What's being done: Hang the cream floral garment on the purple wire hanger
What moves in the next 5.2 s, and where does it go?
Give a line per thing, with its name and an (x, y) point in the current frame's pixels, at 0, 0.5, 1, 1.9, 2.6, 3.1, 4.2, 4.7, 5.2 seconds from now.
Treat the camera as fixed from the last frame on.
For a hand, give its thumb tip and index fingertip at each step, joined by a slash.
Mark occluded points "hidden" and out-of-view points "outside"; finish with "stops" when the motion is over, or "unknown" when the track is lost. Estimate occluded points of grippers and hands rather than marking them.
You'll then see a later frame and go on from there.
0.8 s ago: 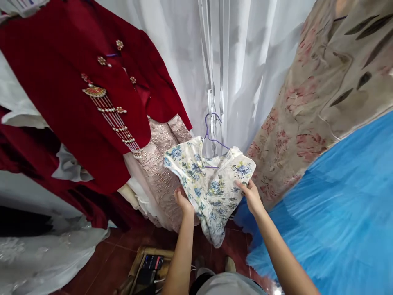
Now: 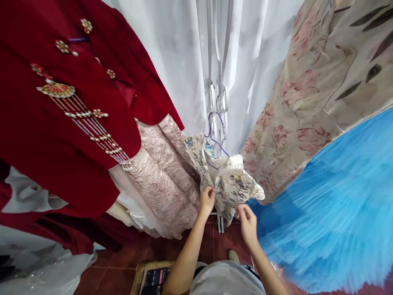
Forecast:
cream floral garment: (226, 180) (220, 185) (221, 185) (222, 185) (215, 188) (219, 186) (218, 187) (216, 187) (212, 197)
left hand: (215, 190)/(215, 194) (221, 216)/(220, 222) (227, 226)/(228, 229) (225, 231)/(224, 238) (226, 234)/(226, 225) (209, 257)/(213, 247) (227, 222)/(227, 224) (218, 222)/(220, 221) (186, 265)/(189, 265)
right hand: (239, 205)/(237, 210) (220, 208)/(225, 220) (226, 221)/(230, 232) (225, 229)/(222, 236) (230, 226)/(229, 231) (225, 228)/(226, 235) (224, 177)/(225, 184) (217, 146)/(218, 152) (223, 165)/(224, 172)

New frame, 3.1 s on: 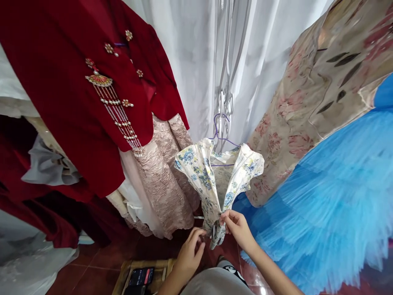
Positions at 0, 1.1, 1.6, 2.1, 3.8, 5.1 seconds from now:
cream floral garment: (218, 180) (218, 179) (216, 179) (212, 184) (211, 192) (212, 204)
purple wire hanger: (221, 143) (221, 143) (221, 143) (221, 143) (197, 145) (209, 136)
left hand: (203, 244)/(207, 236) (222, 213)/(222, 215) (214, 214)/(215, 213) (181, 251)/(182, 254) unknown
right hand: (221, 214)/(221, 223) (224, 168)/(224, 175) (220, 141)/(221, 147) (225, 157)/(224, 164) (209, 191)/(210, 193) (220, 155)/(221, 161)

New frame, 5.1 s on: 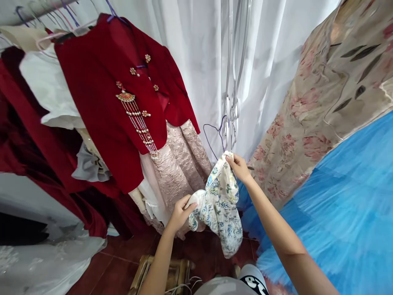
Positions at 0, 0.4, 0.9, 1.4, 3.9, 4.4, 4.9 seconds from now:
cream floral garment: (220, 205) (223, 193) (227, 199) (230, 195) (236, 188) (233, 185) (224, 181)
purple wire hanger: (216, 139) (215, 145) (218, 146) hidden (220, 142) (219, 142) (222, 147)
left hand: (195, 203)/(192, 207) (189, 191)/(191, 191) (196, 176)/(199, 174) (198, 181)/(200, 181) (198, 160)/(199, 156) (187, 158)/(194, 158) (205, 144)/(212, 134)
right hand: (228, 157)/(228, 163) (243, 163)/(241, 168) (250, 167)/(247, 169) unknown

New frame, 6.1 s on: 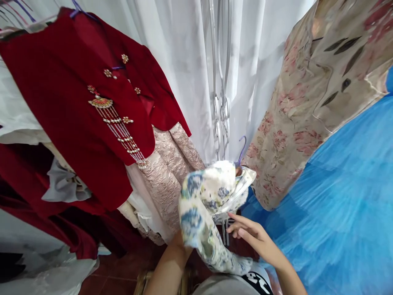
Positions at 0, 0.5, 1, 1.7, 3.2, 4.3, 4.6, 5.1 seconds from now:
cream floral garment: hidden hidden (219, 187) (226, 182) (234, 183) (219, 221) (233, 235) (252, 220)
right hand: (238, 230)/(227, 214) (254, 243)/(244, 236) (230, 197)/(228, 197) (229, 199)/(233, 207) (233, 152)/(233, 160) (213, 217)/(215, 200) (247, 206)/(249, 214) (280, 199)/(276, 201)

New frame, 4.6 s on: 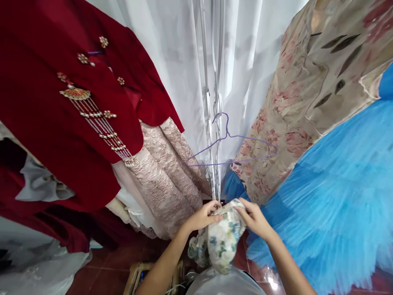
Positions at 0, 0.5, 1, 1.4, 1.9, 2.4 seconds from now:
cream floral garment: (220, 234) (240, 220) (231, 208) (218, 203) (218, 195) (224, 195)
left hand: (222, 219)/(221, 211) (201, 205)/(200, 208) (189, 179)/(189, 181) (188, 167)/(189, 168) (185, 167)/(185, 170) (213, 170)/(205, 175)
right hand: (235, 206)/(237, 213) (267, 199)/(264, 201) (266, 198)/(264, 199) (253, 199)/(252, 202) (255, 179)/(255, 182) (234, 164)/(234, 168)

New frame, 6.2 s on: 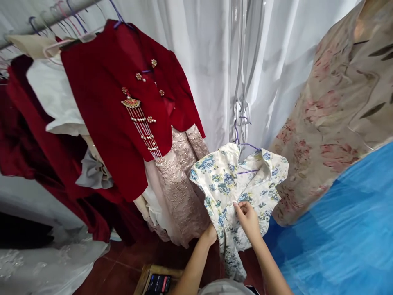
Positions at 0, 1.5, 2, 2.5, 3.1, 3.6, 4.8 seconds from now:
cream floral garment: (238, 193) (243, 181) (238, 181) (234, 186) (237, 183) (255, 191) (259, 205)
purple wire hanger: (244, 149) (240, 142) (240, 142) (240, 142) (231, 152) (222, 153) (227, 151)
left hand: (224, 211)/(230, 205) (236, 217)/(237, 217) (232, 208)/(232, 206) (239, 165)/(243, 166) (189, 153)/(188, 155) (220, 193)/(218, 194) (244, 219)/(245, 204)
right hand: (234, 203)/(238, 209) (242, 160)/(241, 169) (242, 160)/(241, 168) (240, 166)/(240, 174) (229, 194)/(232, 201) (243, 200)/(245, 188) (280, 163)/(276, 167)

